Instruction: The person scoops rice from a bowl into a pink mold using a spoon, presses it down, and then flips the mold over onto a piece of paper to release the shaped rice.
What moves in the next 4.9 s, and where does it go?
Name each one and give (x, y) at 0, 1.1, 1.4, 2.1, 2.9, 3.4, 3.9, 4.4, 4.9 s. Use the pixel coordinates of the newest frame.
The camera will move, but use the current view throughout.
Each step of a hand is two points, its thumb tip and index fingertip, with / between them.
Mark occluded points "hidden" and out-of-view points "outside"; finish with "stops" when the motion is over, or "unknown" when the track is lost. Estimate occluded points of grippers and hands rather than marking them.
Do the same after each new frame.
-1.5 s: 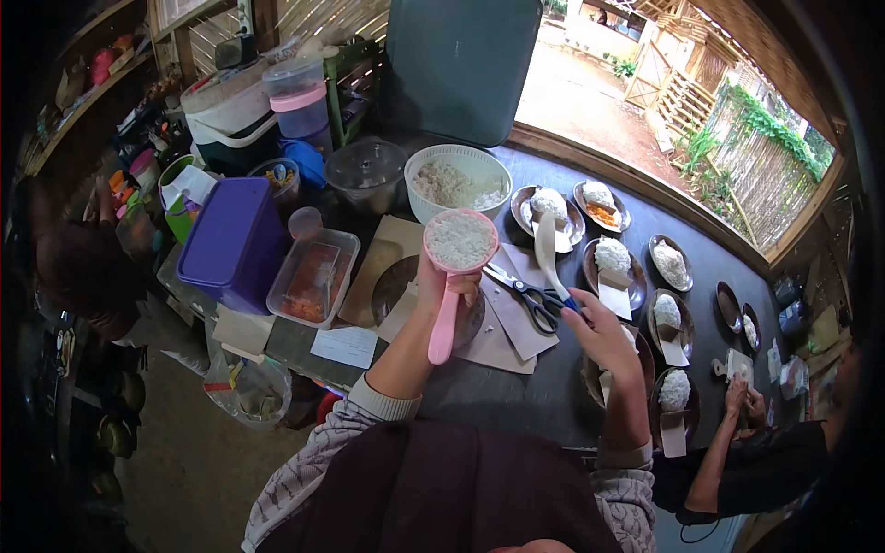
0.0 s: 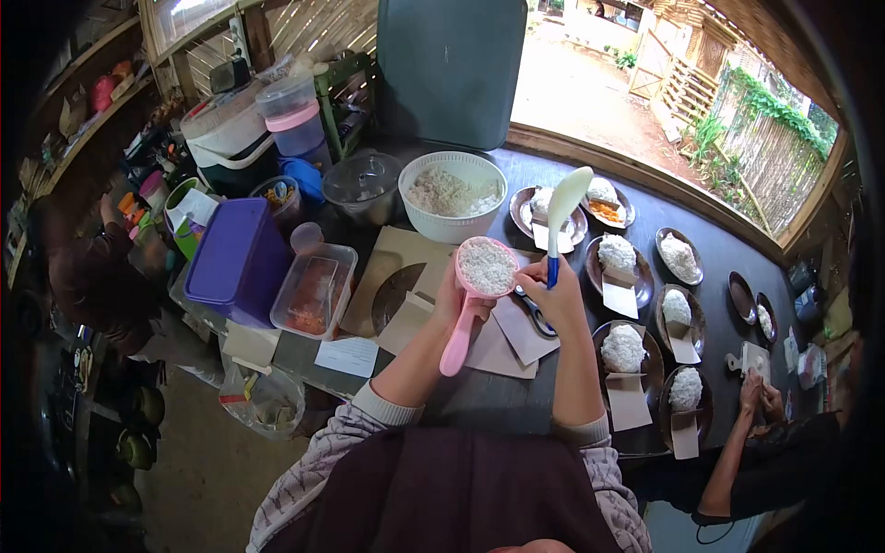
pink rice mold with handle: (481, 281) (457, 266) (460, 269) (430, 258) (425, 260) (424, 257) (454, 263) (465, 275) (466, 273)
white spoon with blue handle: (556, 225) (492, 278) (509, 266) (497, 275) (502, 278) (532, 262) (503, 283) (508, 294) (509, 287)
left hand: (457, 247)/(496, 250) (427, 232)/(463, 229) (427, 234)/(463, 231) (408, 240)/(446, 233) (403, 245)/(434, 238) (398, 238)/(436, 226) (423, 233)/(461, 231) (443, 242)/(477, 243) (438, 238)/(476, 238)
right hand: (521, 275)/(539, 269) (505, 310)/(505, 287) (513, 297)/(517, 272) (501, 293)/(512, 280) (498, 298)/(511, 287) (526, 282)/(527, 269) (518, 308)/(509, 284) stops

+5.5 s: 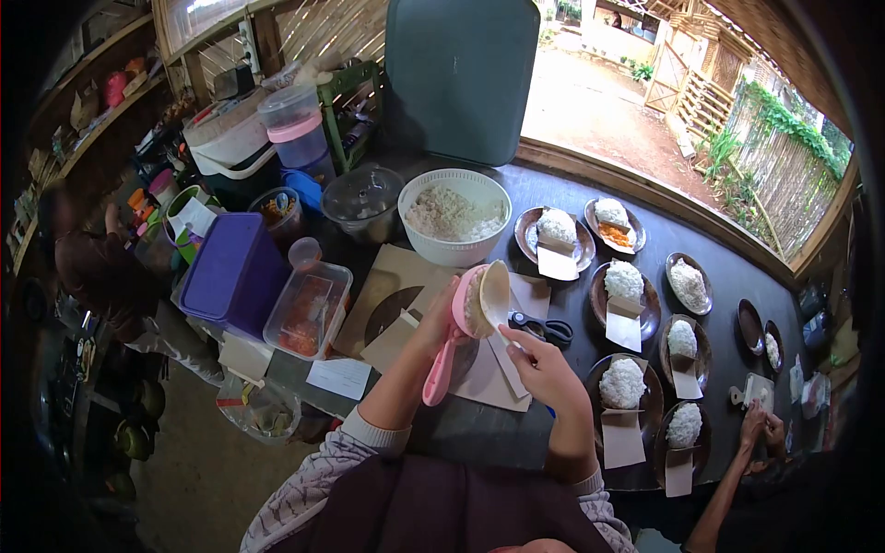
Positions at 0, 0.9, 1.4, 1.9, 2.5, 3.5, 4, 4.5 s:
pink rice mold with handle: (466, 312) (463, 307) (468, 309) (468, 309) (453, 304) (457, 301) (452, 298) (447, 298)
white spoon with blue handle: (506, 329) (506, 332) (511, 325) (512, 325) (487, 332) (509, 308) (502, 313) (486, 319)
left hand: (452, 271)/(486, 281) (437, 262)/(479, 269) (442, 264)/(485, 273) (445, 269)/(484, 275) (430, 263)/(470, 266) (429, 262)/(468, 262) (422, 262)/(461, 257) (419, 261)/(458, 256)
right hand: (513, 348)/(505, 323) (516, 357)/(505, 332) (516, 354)/(507, 330) (520, 351)/(510, 326) (496, 359)/(489, 334) (511, 333)/(513, 308) (504, 339)/(508, 313) (494, 344)/(493, 317)

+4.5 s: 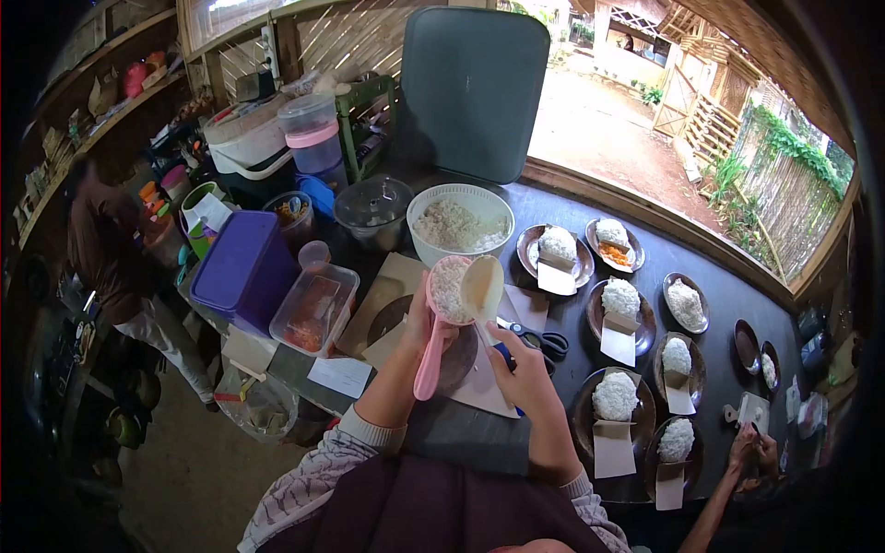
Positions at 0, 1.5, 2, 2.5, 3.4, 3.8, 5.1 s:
pink rice mold with handle: (448, 304) (471, 326) (469, 326) (465, 318) (455, 318) stops
white spoon with blue handle: (484, 325) (504, 326) (500, 328) (510, 330) (487, 341) stops
left hand: (424, 267)/(461, 265) (453, 276)/(488, 285) (459, 281)/(487, 296) (454, 273)/(489, 281) (442, 276)/(478, 286) (450, 277)/(479, 285) (443, 278)/(478, 288)
right hand: (491, 349)/(491, 323) (508, 345)/(505, 320) (508, 346)/(505, 325) (517, 347)/(515, 330) (494, 360)/(491, 340) stops

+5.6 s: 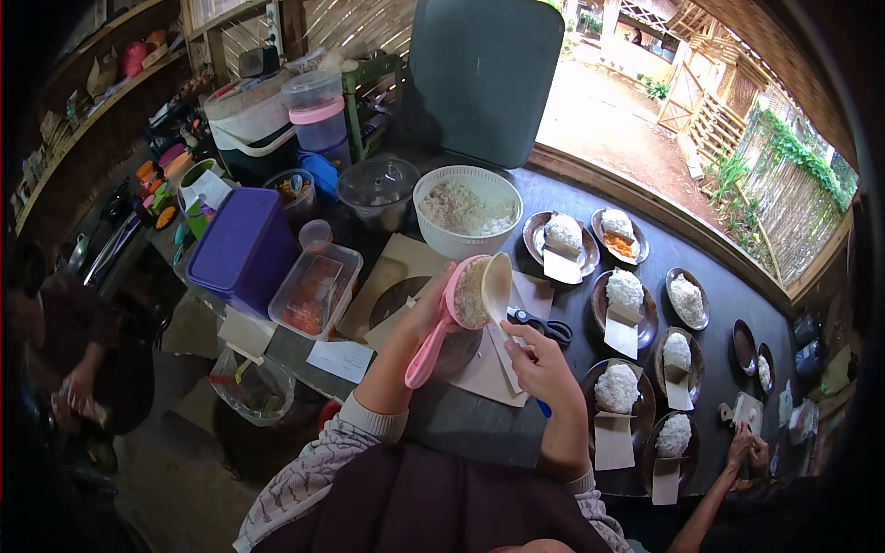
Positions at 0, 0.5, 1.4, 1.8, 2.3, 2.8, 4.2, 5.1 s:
pink rice mold with handle: (463, 304) (461, 300) (456, 286) (460, 290) (459, 287) (447, 280) (461, 291) (456, 286)
white spoon with blue handle: (502, 322) (495, 325) (520, 315) (507, 321) (490, 307) (498, 308) (510, 309) (516, 325)
left hand: (447, 258)/(480, 264) (441, 258)/(482, 265) (430, 244)/(473, 251) (436, 249)/(475, 257) (435, 254)/(470, 269) (409, 250)/(455, 247) (431, 249)/(475, 254) (426, 247)/(470, 247)
right hand: (505, 345)/(499, 326) (502, 346)/(499, 325) (526, 326)/(516, 309) (512, 331)/(505, 316) (495, 328)/(494, 307) (500, 330)/(499, 309) (519, 332)/(515, 309) (528, 332)/(513, 316)

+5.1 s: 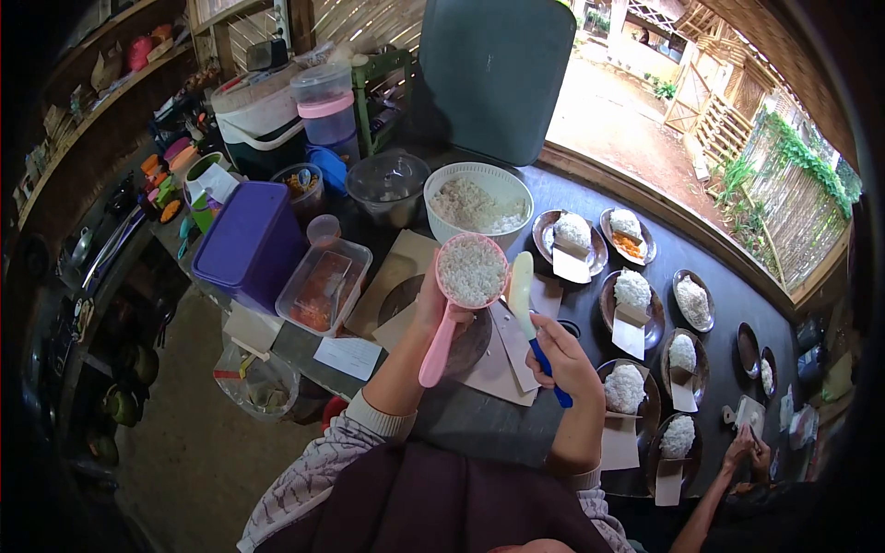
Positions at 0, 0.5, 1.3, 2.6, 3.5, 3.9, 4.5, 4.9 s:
pink rice mold with handle: (467, 283) (470, 285) (469, 284) (448, 276) (449, 274) (458, 280) (474, 293) (482, 322)
white spoon with blue handle: (527, 324) (524, 313) (520, 308) (499, 265) (492, 224) stops
left hand: (437, 244)/(482, 244) (437, 244)/(482, 248) (439, 244)/(483, 246) (412, 237)/(458, 229) (419, 241)/(464, 233) (427, 245)/(475, 238) (423, 277)/(478, 264) (443, 304)/(482, 292)
right hand: (538, 331)/(524, 315) (532, 337)/(525, 315) (522, 338)/(518, 314) (527, 286)/(506, 275) (508, 236)/(502, 220) (525, 233)/(531, 210) (488, 329)/(484, 344) (491, 369)/(477, 366)

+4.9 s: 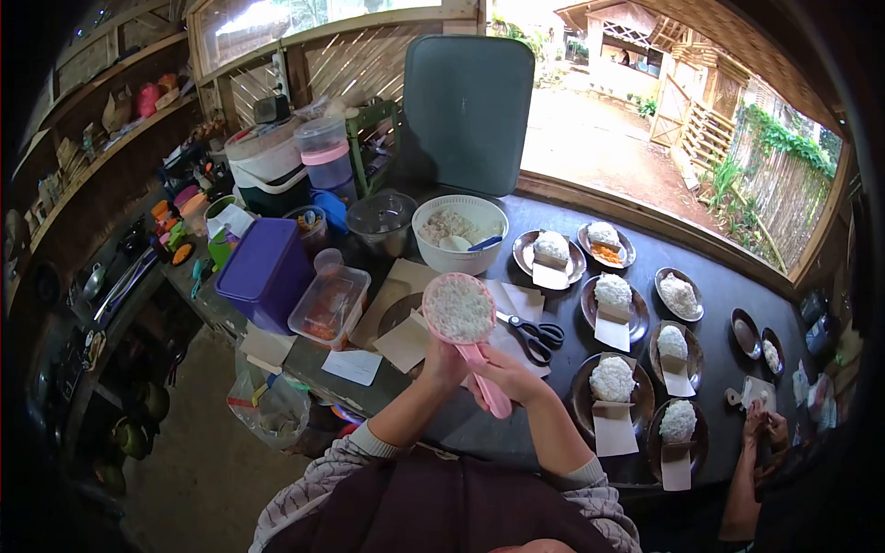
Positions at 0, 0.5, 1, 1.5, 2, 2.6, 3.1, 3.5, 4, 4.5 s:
pink rice mold with handle: (463, 321) (493, 340) (507, 310) (514, 311) (519, 310) (491, 323) (486, 327) stops
round dark brown plate: (422, 332) (422, 332) (427, 337) (442, 361) (450, 369) stops
folded brown paper strip: (415, 332) (415, 332) (422, 325) (441, 346) (455, 353) (440, 364) stops
left hand: (429, 309)/(465, 299) (459, 354)/(452, 341) (456, 376)/(452, 359) (451, 408)/(456, 393) (447, 361)/(461, 349) (432, 373)/(439, 367) (430, 370)/(435, 363) stops
right hand: (471, 357)/(461, 358) (505, 367)/(493, 374) (516, 340)/(501, 338) (515, 338)/(503, 337) (533, 332)/(515, 333) (511, 341)/(501, 341) (507, 345)/(504, 338) stops

